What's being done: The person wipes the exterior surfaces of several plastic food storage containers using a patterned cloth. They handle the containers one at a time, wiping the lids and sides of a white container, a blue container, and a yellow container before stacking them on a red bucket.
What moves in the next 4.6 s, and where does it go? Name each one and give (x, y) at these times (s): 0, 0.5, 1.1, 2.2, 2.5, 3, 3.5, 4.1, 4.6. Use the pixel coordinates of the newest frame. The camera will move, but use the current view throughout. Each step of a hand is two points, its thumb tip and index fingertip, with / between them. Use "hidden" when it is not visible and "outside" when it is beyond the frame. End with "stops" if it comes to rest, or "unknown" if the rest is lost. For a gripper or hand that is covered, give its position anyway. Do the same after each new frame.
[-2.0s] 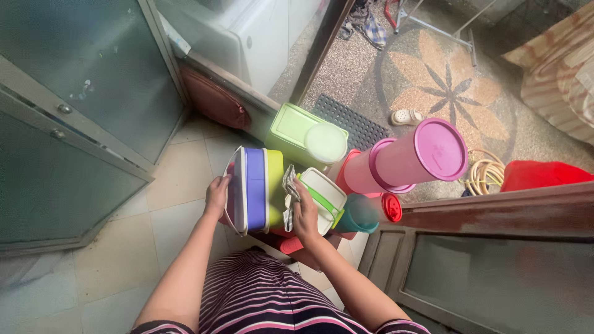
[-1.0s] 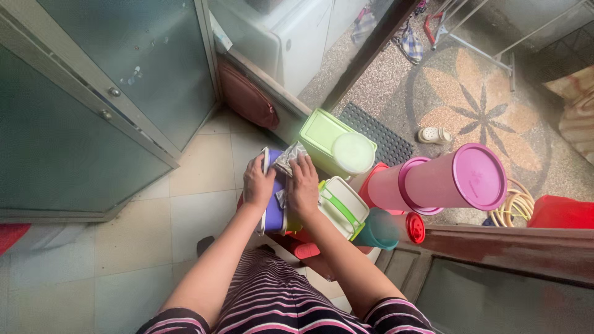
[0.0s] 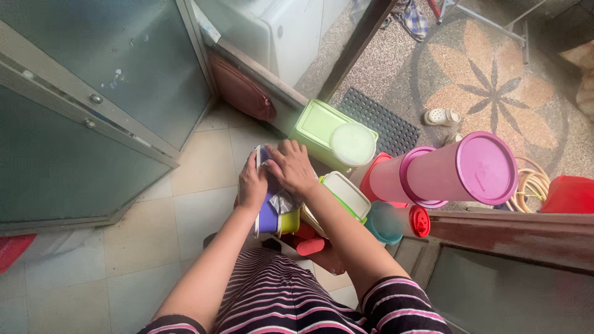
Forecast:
grey patterned cloth: (283, 190) (287, 188) (283, 188) (284, 192) (280, 216) (290, 173) (256, 160) (258, 183) (271, 206)
left hand: (265, 164)/(255, 151) (267, 163)/(259, 148) (269, 165)/(259, 146) (263, 159)/(261, 149) (263, 159)/(261, 148) (268, 201)/(242, 155) (276, 237)/(258, 191) (274, 233)/(259, 186) (268, 234)/(263, 195)
right hand: (270, 165)/(267, 148) (266, 163)/(261, 147) (276, 152)/(276, 132) (274, 205)/(284, 181) (289, 236)/(282, 211) (309, 165)/(309, 143) (254, 167)/(268, 138) (263, 196)/(254, 172) (287, 207)/(282, 199)

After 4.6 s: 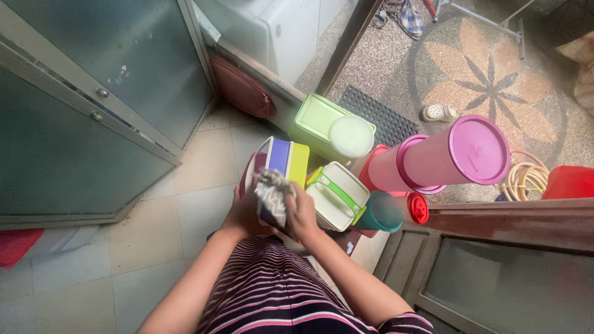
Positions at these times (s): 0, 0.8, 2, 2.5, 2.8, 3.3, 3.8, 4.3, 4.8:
grey patterned cloth: (273, 195) (280, 150) (290, 140) (287, 150) (285, 171) (282, 207) (296, 149) (288, 150) (284, 199)
left hand: (271, 224)/(266, 186) (264, 170)/(261, 157) (267, 172)/(265, 163) stops
right hand: (289, 195)/(284, 188) (282, 164)/(278, 142) (294, 160)/(291, 139) (283, 178)/(280, 153) (281, 202)/(276, 173) (290, 231)/(278, 215) (313, 166)/(304, 144) (286, 174)/(282, 150) (283, 221)/(272, 203)

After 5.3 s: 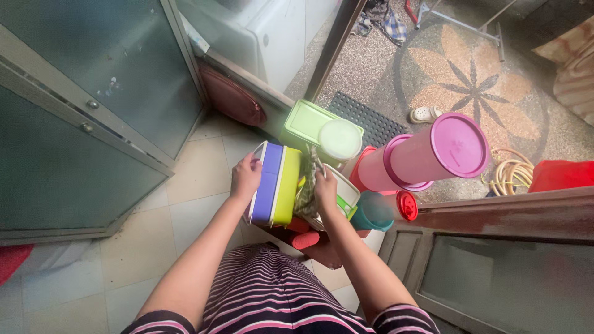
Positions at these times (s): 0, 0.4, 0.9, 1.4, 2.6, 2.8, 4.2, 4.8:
blue and yellow stacked lunch box: (274, 185) (276, 182) (280, 169) (274, 183) (277, 177) stops
grey patterned cloth: (309, 184) (304, 182) (301, 205) (297, 222) (302, 203) (302, 159) (280, 190) (282, 155)
left hand: (259, 162)/(254, 155) (269, 152)/(265, 160) (258, 173)/(256, 176) (251, 190)/(236, 177) (259, 163)/(250, 162) (260, 163)/(250, 163) (257, 160)/(255, 150) (255, 158)/(253, 149)
right hand: (317, 173)/(316, 165) (308, 161)/(303, 157) (311, 185)/(306, 177) (304, 201)/(300, 192) (308, 198)/(308, 184) (307, 178)/(306, 155) (287, 212)/(280, 194) (271, 165)/(269, 146)

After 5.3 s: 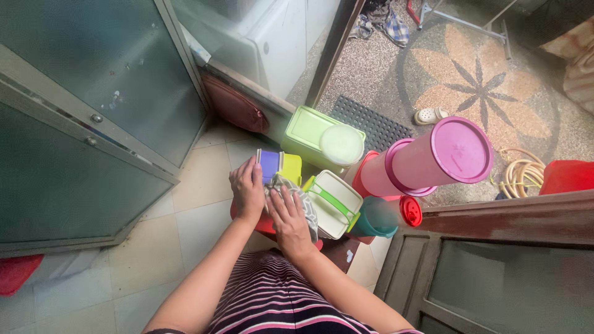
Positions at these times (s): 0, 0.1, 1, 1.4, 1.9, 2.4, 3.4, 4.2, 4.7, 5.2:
grey patterned cloth: (291, 199) (292, 203) (292, 169) (295, 191) (288, 159) (288, 165) (293, 160) (299, 193) (305, 171) (293, 167)
right hand: (278, 221)/(269, 197) (282, 225)/(270, 202) (270, 181)/(268, 160) (273, 209)/(266, 185) (293, 183)/(285, 164) (263, 169)/(268, 148) (299, 190)/(293, 165) (279, 208)/(272, 184) (315, 192)/(310, 175) (273, 179)/(272, 156)

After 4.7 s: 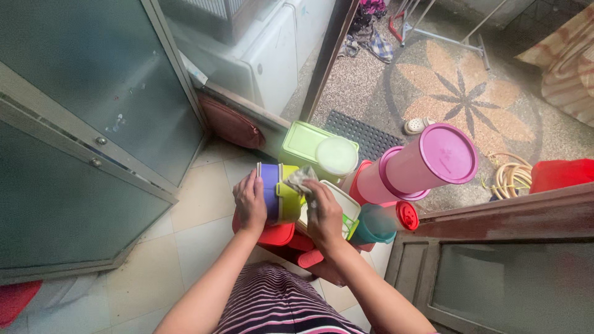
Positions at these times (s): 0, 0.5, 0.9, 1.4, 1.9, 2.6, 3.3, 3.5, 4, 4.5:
blue and yellow stacked lunch box: (278, 193) (278, 193) (277, 192) (277, 195) (274, 182) (270, 197) (272, 203) (272, 206) (274, 197) (274, 195)
grey patterned cloth: (300, 180) (288, 178) (285, 195) (307, 205) (303, 212) (294, 245) (262, 168) (262, 170) (259, 198) (267, 232)
left hand: (258, 179)/(256, 170) (257, 179)/(254, 170) (257, 178)/(253, 169) (258, 170)/(258, 177) (254, 177)/(251, 183) (251, 223)/(246, 219) (253, 205)/(251, 193) (253, 207)/(251, 194) (252, 208)/(251, 195) (255, 202)/(252, 188)
right hand: (311, 200)/(305, 183) (269, 191)/(268, 168) (301, 217)/(292, 197) (307, 182)/(302, 180) (306, 189)/(303, 178) (298, 228)/(294, 217) (257, 176)/(263, 153) (260, 180)/(266, 158) (260, 218)/(262, 190) (280, 245)/(270, 228)

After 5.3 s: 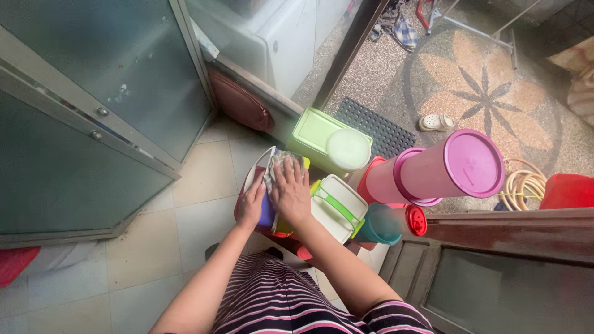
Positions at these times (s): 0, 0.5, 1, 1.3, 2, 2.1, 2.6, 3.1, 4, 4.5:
grey patterned cloth: (279, 169) (274, 213) (297, 163) (286, 154) (277, 197) (275, 207) (299, 161) (285, 154) (279, 214) (286, 149)
right hand: (273, 185)/(277, 162) (270, 234)/(265, 213) (303, 170)/(303, 149) (282, 169)/(287, 147) (269, 221)/(272, 196) (270, 231)/(269, 208) (304, 169)/(302, 154) (279, 175)/(285, 152) (288, 237)/(280, 213) (277, 171)/(284, 146)

